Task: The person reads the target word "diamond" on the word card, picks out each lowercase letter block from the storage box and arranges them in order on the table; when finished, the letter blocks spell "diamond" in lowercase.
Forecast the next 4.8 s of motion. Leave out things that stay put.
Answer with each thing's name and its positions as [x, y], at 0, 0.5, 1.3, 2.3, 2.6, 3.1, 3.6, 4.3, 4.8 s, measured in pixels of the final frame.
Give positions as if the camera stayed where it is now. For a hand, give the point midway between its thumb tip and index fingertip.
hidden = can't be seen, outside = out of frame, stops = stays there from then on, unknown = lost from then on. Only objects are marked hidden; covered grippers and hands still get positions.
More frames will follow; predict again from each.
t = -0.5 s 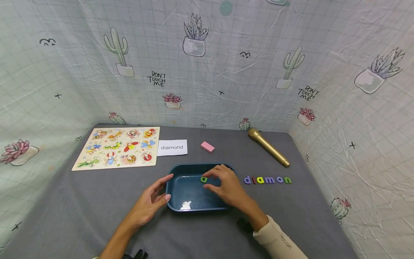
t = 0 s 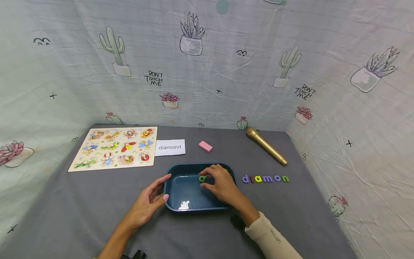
green letter d block: [202, 178] [202, 179] [200, 184] [198, 186] [199, 183] [206, 181] [221, 179] [241, 176] [257, 177]
right hand: [198, 181] [199, 183] [198, 186] [196, 188] [196, 185] [204, 184] [218, 182] [239, 179] [256, 180]

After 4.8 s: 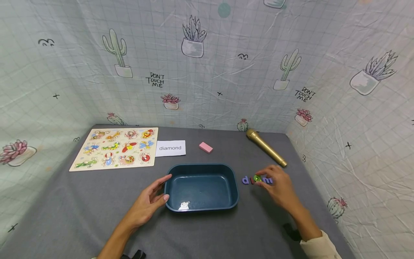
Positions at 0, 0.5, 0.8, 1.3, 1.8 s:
green letter d block: [257, 178] [273, 177] [280, 176] [291, 176] [294, 177]
right hand: [256, 181] [271, 180] [278, 179] [289, 178] [293, 179]

